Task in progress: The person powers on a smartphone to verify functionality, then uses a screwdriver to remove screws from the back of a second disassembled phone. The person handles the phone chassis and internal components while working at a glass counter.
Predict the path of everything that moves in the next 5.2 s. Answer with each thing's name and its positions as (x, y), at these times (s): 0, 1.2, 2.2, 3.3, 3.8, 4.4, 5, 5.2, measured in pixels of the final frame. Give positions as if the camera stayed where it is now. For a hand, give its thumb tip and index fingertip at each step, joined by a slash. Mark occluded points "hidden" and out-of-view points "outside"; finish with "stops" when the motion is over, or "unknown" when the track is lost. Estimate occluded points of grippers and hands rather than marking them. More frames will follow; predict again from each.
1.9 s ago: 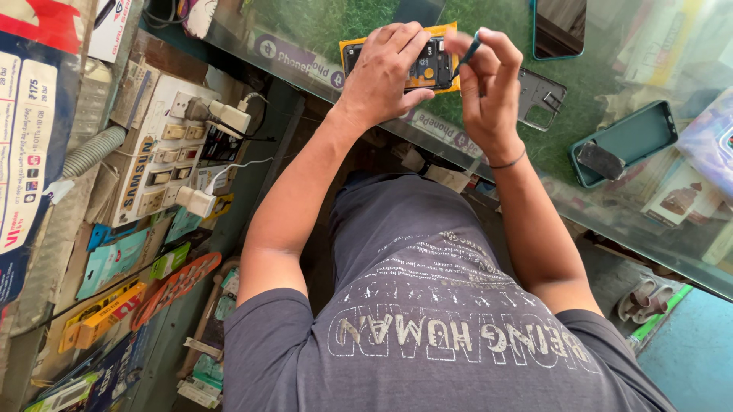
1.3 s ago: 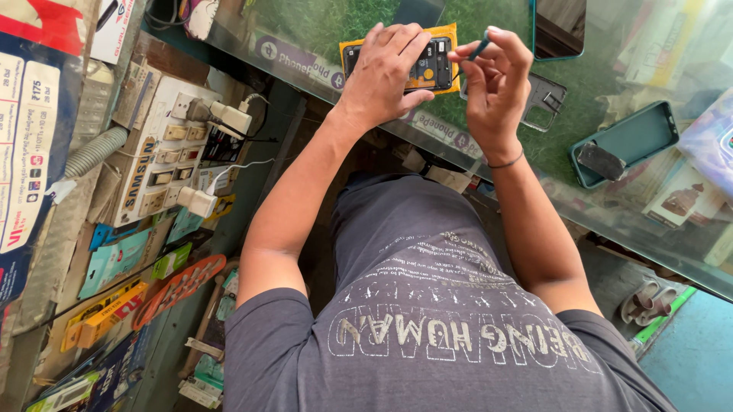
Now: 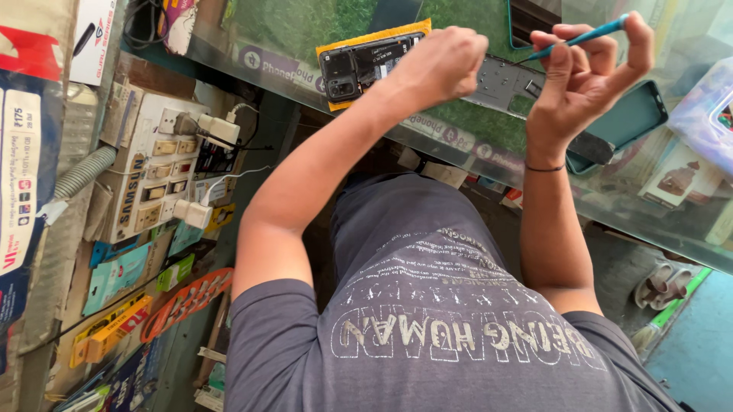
black phone with exposed back: (372, 65) (384, 68) (387, 67) (387, 68) (386, 66) (385, 67) (378, 68) (377, 67)
teal precision screwdriver: (578, 39) (449, 69) (444, 68) (446, 58) (445, 54) (444, 53) (468, 44) (472, 44)
left hand: (459, 65)/(459, 66) (416, 92)/(416, 46) (417, 94)/(420, 49) (417, 92)/(419, 46) (415, 91)/(419, 46) (413, 93)/(416, 45) (425, 90)/(423, 72) (431, 78)/(426, 76)
right hand: (560, 44)/(633, 23) (418, 85)/(447, 68) (423, 80)/(447, 63) (431, 66)/(458, 37) (432, 69)/(458, 39) (432, 65)/(462, 34) (458, 53)/(501, 23) (466, 50)/(514, 21)

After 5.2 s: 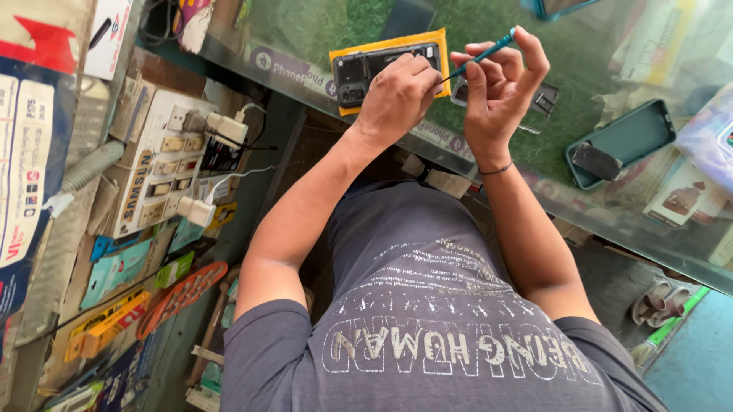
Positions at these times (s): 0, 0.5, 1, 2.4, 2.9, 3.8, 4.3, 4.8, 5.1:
black phone with exposed back: (387, 73) (378, 76) (390, 74) (393, 76) (391, 72) (380, 39) (394, 41) (430, 55) (449, 58)
teal precision screwdriver: (483, 55) (607, 59) (478, 54) (468, 43) (531, 59) (542, 62) (519, 36) (504, 68) (516, 79)
left hand: (441, 86)/(436, 84) (451, 65)/(461, 62) (418, 101)/(402, 45) (416, 105)/(406, 43) (411, 78)/(419, 31) (406, 44)/(419, 20) (403, 40)/(407, 1) (448, 56)/(471, 13) (460, 59)/(491, 16)
right hand: (477, 60)/(526, 35) (589, 59)/(669, 52) (462, 59)/(509, 36) (457, 50)/(500, 18) (512, 61)/(577, 44) (523, 63)/(589, 47) (495, 48)/(536, 22) (481, 60)/(491, 60) (494, 57)/(502, 64)

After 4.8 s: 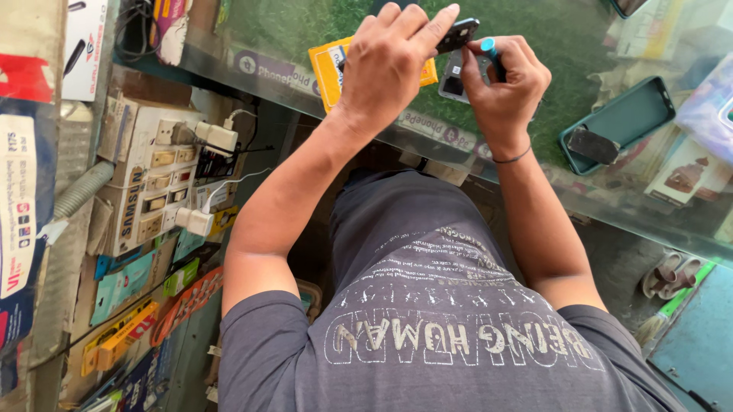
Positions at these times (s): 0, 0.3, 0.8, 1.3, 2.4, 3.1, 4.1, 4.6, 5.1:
black phone with exposed back: (415, 48) (435, 50) (443, 57) (447, 57) (451, 60) (452, 59) (457, 23) (367, 64) (384, 68)
teal precision screwdriver: (493, 55) (507, 66) (512, 69) (539, 61) (543, 73) (542, 66) (587, 75) (512, 83) (465, 40)
yellow Meetoo packet: (361, 71) (361, 71) (361, 71) (361, 71) (361, 71) (361, 71) (361, 71) (361, 71) (365, 40)
left hand: (434, 48)/(454, 2) (446, 51)/(474, 4) (456, 58)/(487, 10) (457, 58)/(496, 11) (461, 59)/(500, 14) (464, 60)/(502, 17) (457, 37)/(465, 2) (382, 63)/(398, 34) (397, 108)/(392, 21)
right hand: (469, 48)/(479, 48) (482, 45)/(491, 51) (488, 50)/(496, 56) (503, 55)/(513, 36) (506, 52)/(529, 48) (510, 50)/(528, 47) (540, 69)/(543, 55) (477, 87)/(477, 80) (450, 71)/(456, 43)

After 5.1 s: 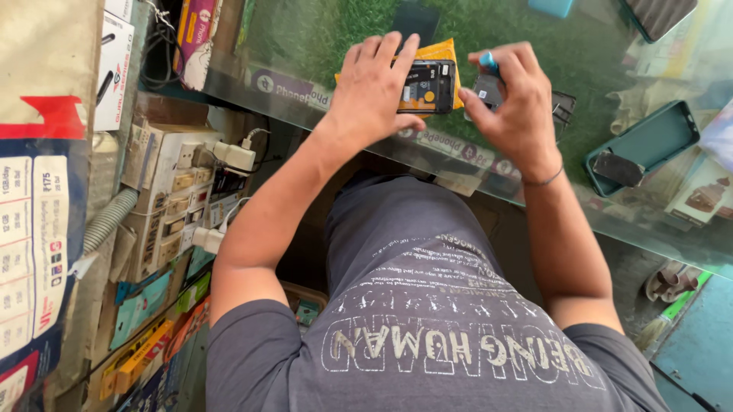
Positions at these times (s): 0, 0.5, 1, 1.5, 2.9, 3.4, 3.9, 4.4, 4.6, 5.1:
black phone with exposed back: (403, 87) (388, 77) (384, 75) (386, 75) (388, 77) (379, 72) (402, 85) (433, 98) (460, 113) (478, 130)
teal precision screwdriver: (490, 64) (430, 80) (490, 73) (448, 51) (449, 79) (461, 86) stops
yellow Meetoo packet: (407, 78) (374, 73) stops
left hand: (415, 125)/(411, 41) (373, 85)/(416, 50) (355, 77)/(337, 37) (373, 80)/(375, 62) (391, 103)/(353, 17) (389, 99)/(346, 12) (374, 70)/(363, 15) (421, 71)/(422, 44) (434, 81)/(450, 66) (463, 102)/(467, 96)
right hand: (471, 92)/(478, 65) (425, 95)/(431, 78) (512, 37)/(466, 53) (433, 48)/(432, 43) (459, 106)/(443, 76) (376, 132)/(405, 69) (402, 146)/(410, 86) (427, 119)/(444, 76) (462, 97)/(465, 64) (483, 113)/(476, 81)

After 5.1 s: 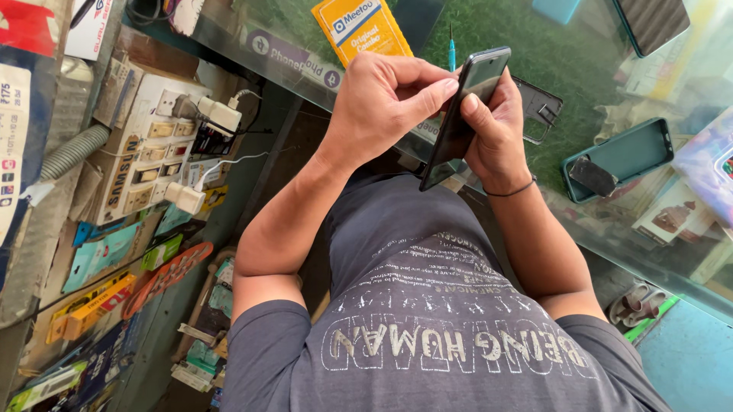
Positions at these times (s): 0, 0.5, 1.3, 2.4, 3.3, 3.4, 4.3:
black phone with exposed back: (463, 117) (473, 117) (475, 117) (474, 38) (407, 92) (406, 106) (407, 111)
left hand: (450, 83)/(456, 80) (453, 84)/(452, 85) (450, 116)/(463, 85) (313, 70)/(373, 87) (374, 68)/(437, 63) (378, 73)/(437, 61) (391, 81)/(436, 72)
right hand: (470, 100)/(469, 69) (467, 104)/(483, 66) (477, 96)/(486, 65) (492, 16)/outside (432, 71)/(431, 44) (423, 66)/(413, 42) (428, 47)/(405, 47)

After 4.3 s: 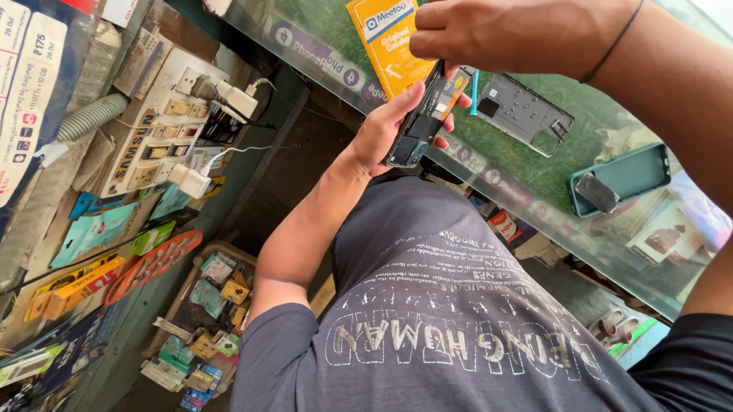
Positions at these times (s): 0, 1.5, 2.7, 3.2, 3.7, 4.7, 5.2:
black phone with exposed back: (427, 112) (432, 115) (418, 106) (411, 103) (407, 92) (398, 94) (398, 93)
left hand: (415, 82)/(457, 78) (414, 88)/(463, 89) (388, 85)/(446, 73) (377, 84)/(437, 66) (371, 76)/(430, 55) (360, 83)/(422, 59) (362, 84)/(423, 57)
right hand: (456, 51)/(435, 49) (446, 77)/(452, 37) (444, 69)/(467, 43) (440, 59)/(462, 40) (428, 34)/(446, 25) (422, 40)/(438, 25) (423, 38)/(437, 29)

